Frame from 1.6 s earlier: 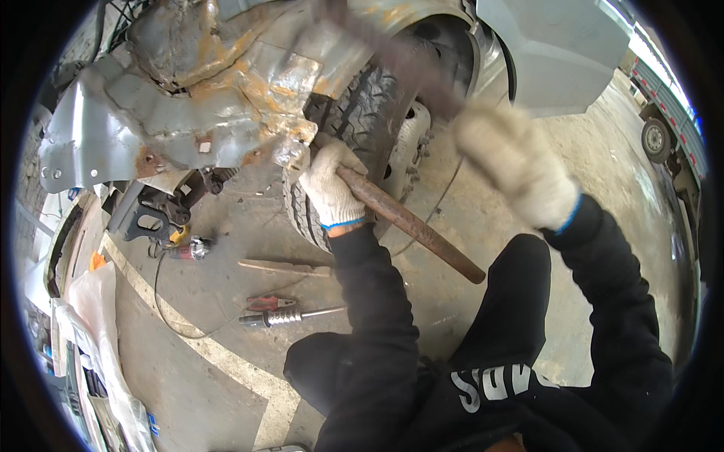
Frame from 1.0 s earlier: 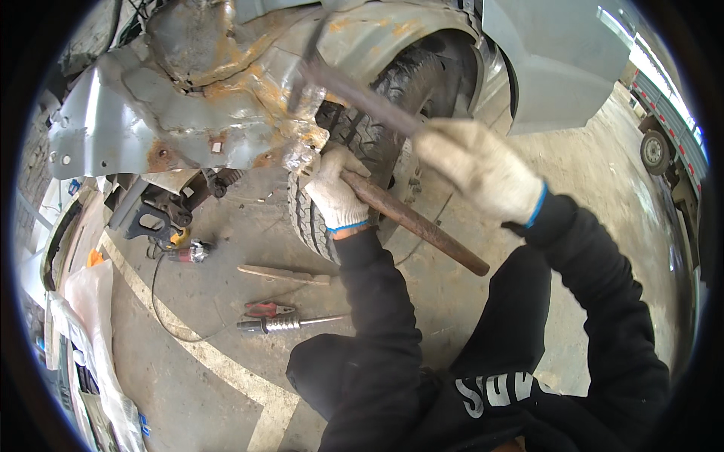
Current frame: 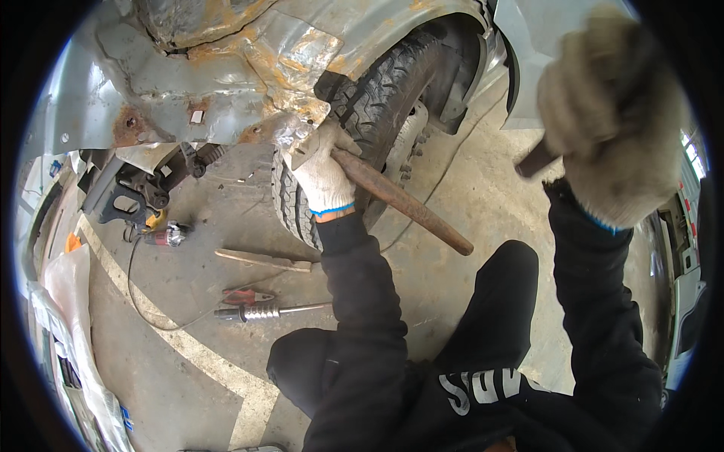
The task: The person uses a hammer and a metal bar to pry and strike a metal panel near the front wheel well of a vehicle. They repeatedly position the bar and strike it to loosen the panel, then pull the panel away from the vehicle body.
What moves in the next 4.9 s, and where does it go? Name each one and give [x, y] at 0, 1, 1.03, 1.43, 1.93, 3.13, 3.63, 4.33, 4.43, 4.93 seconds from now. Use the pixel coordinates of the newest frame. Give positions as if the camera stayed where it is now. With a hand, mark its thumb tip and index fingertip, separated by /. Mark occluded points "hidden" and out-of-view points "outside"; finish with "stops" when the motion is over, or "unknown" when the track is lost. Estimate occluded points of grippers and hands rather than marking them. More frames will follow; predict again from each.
sledgehammer with rusty handle: [377, 184] [339, 79] [343, 77] [332, 96] [345, 94] [385, 182] [374, 183] [370, 186] [366, 185] [364, 202]
curved pick hammer: [611, 96] [460, 120] [461, 123] [475, 155] [482, 168] [416, 121] [409, 120] [467, 177] [384, 112] [391, 138]
left hand: [332, 126]/[340, 134] [365, 90]/[363, 91] [368, 92]/[367, 94] [346, 116]/[347, 112] [356, 115]/[359, 113] [341, 128]/[341, 136] [342, 122]/[346, 130] [337, 131]/[329, 132] [343, 135]/[340, 141] [334, 144]/[337, 155]
right hand: [644, 70]/[566, 77] [482, 136]/[466, 193] [483, 138]/[463, 196] [492, 139]/[472, 203] [495, 144]/[480, 213] [431, 199]/[428, 208] [450, 165]/[437, 184] [516, 135]/[457, 161] [413, 184]/[410, 217] [428, 215]/[425, 210]

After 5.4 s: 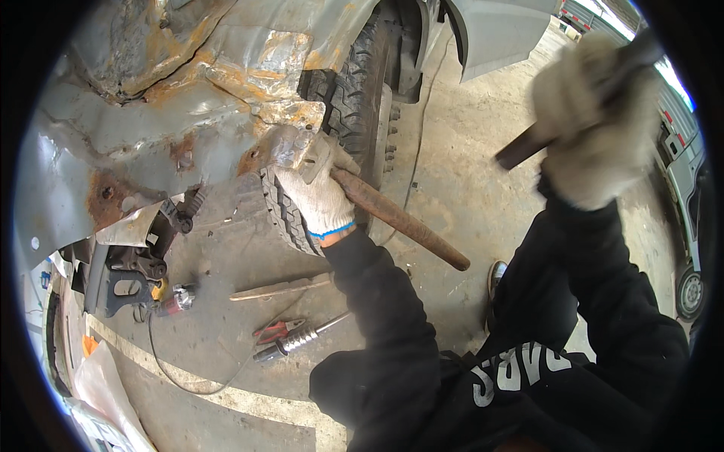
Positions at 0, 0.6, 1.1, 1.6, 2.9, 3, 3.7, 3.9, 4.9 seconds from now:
sledgehammer with rusty handle: [376, 203] [374, 200] [382, 201] [379, 211] [393, 323] [389, 316] [401, 293] [426, 255] [447, 178]
curved pick hammer: [605, 85] [406, 57] [448, 67] [456, 124] [337, 276] [328, 248] [372, 157] [411, 126] [487, 85]
left hand: [326, 139]/[321, 140] [320, 136]/[312, 143] [324, 144]/[322, 139] [307, 168]/[311, 181] [377, 321]/[377, 322] [378, 319]/[379, 320] [373, 279]/[363, 278] [389, 230]/[390, 223] [375, 107]/[384, 113]
right hand: [656, 80]/[586, 71] [482, 111]/[462, 146] [480, 151]/[463, 157] [465, 149]/[456, 174] [377, 273]/[368, 296] [369, 252]/[363, 270] [390, 160]/[387, 191] [428, 141]/[414, 169] [531, 132]/[516, 134]

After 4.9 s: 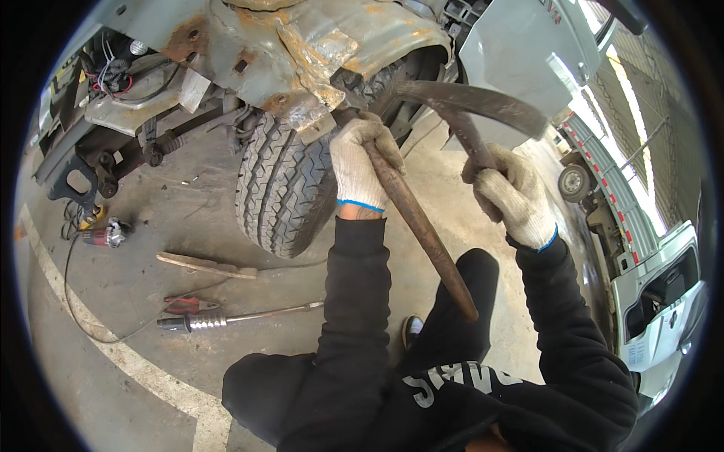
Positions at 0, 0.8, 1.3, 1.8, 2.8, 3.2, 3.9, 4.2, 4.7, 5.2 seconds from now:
sledgehammer with rusty handle: [405, 203] [425, 193] [419, 188] [424, 192] [424, 197] [436, 197] [422, 219] [419, 202] [435, 188] [431, 181]
curved pick hammer: [466, 136] [418, 118] [464, 101] hidden [602, 227] [643, 253] [549, 155] [544, 158] [502, 115] [445, 94]
left hand: [372, 124]/[377, 132] [395, 125]/[395, 131] [393, 113]/[400, 129] [399, 118]/[400, 126] [396, 120]/[400, 129] [427, 125]/[426, 129] [386, 134]/[397, 152] [391, 137]/[406, 157] [392, 124]/[401, 137] [389, 117]/[397, 120]
right hand: [488, 178]/[476, 182] [449, 154]/[453, 144] [470, 141]/[460, 127] [657, 113]/[562, 112] [527, 184]/[508, 196] [644, 289]/[586, 215] [549, 190]/[515, 203] [548, 184]/[517, 195] [518, 153]/[489, 165] [465, 147]/[459, 153]

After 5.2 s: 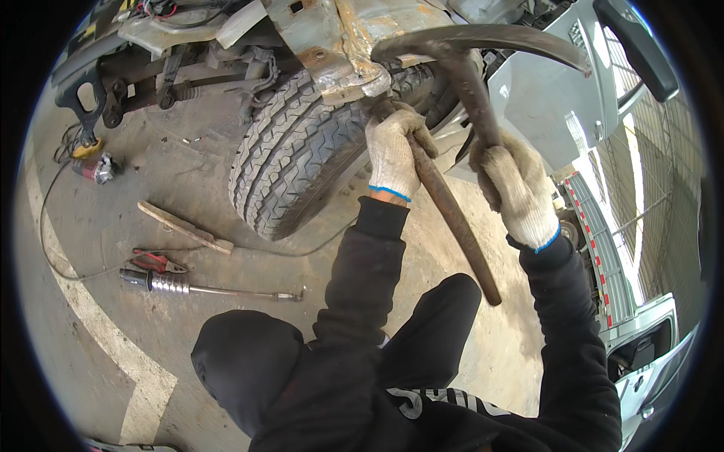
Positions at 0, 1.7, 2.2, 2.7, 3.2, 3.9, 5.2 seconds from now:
sledgehammer with rusty handle: [437, 190] [436, 190] [436, 193] [429, 198] [373, 218] [316, 314] hidden
curved pick hammer: [475, 102] [680, 144] [671, 225] [520, 161] [523, 137] [397, 191] [376, 238]
left hand: [411, 117]/[418, 122] [426, 117]/[423, 120] [426, 118]/[424, 124] [419, 117]/[418, 125] [396, 165]/[393, 168] [313, 299]/[304, 299] unknown
right hand: [484, 154]/[475, 162] [643, 162]/[612, 148] [671, 222]/[627, 182] [518, 151]/[496, 160] [502, 158]/[467, 161] [394, 190]/[379, 199] [395, 228]/[377, 220]

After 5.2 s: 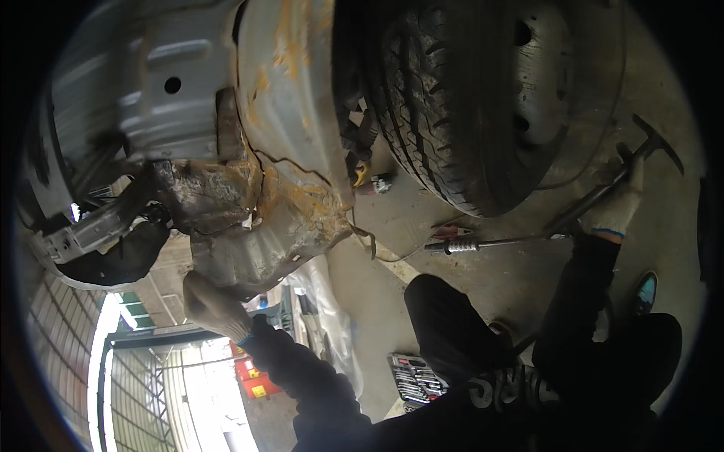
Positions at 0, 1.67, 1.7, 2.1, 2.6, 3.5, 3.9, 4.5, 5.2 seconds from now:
curved pick hammer: [617, 179] [291, 380] [300, 352] [310, 393] [326, 336] [554, 276] [547, 273] [538, 279] [501, 316]
left hand: [189, 271]/[197, 265] [218, 275]/[212, 258] [219, 274]/[214, 256] [217, 275]/[213, 258] [219, 271]/[213, 257] [209, 272]/[212, 247] [209, 273]/[211, 248] [205, 275]/[209, 246] [208, 286]/[204, 246]
right hand: [637, 157]/[614, 146] [383, 344]/[418, 317] [408, 319]/[440, 300] [399, 343]/[437, 320] [439, 297]/[455, 288] [560, 264]/[563, 265] [552, 257]/[555, 256] [550, 255]/[550, 259] [541, 247]/[552, 248]

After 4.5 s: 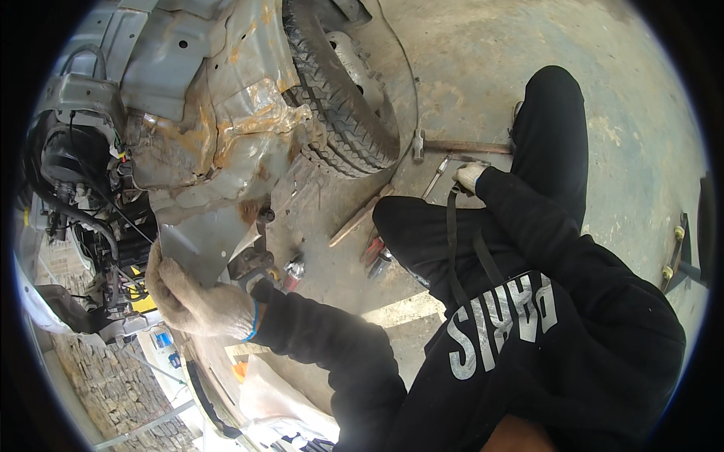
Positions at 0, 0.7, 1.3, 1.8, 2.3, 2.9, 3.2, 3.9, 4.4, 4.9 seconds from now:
left hand: [157, 263]/[158, 240] [164, 251]/[151, 245] [268, 165]/[273, 134] [269, 168]/[271, 136] [267, 168]/[270, 137] [260, 185]/[262, 150] [254, 191]/[257, 151] [271, 182]/[262, 167] [296, 168]/[311, 134] [315, 175]/[331, 149]
right hand: [451, 177]/[455, 182] [429, 145]/[440, 151] [312, 82]/[303, 107] [301, 82]/[307, 113] [288, 90]/[297, 115] [295, 78]/[297, 106] [279, 94]/[293, 116] [278, 107]/[286, 117] [352, 118]/[358, 97] [349, 121]/[355, 104]

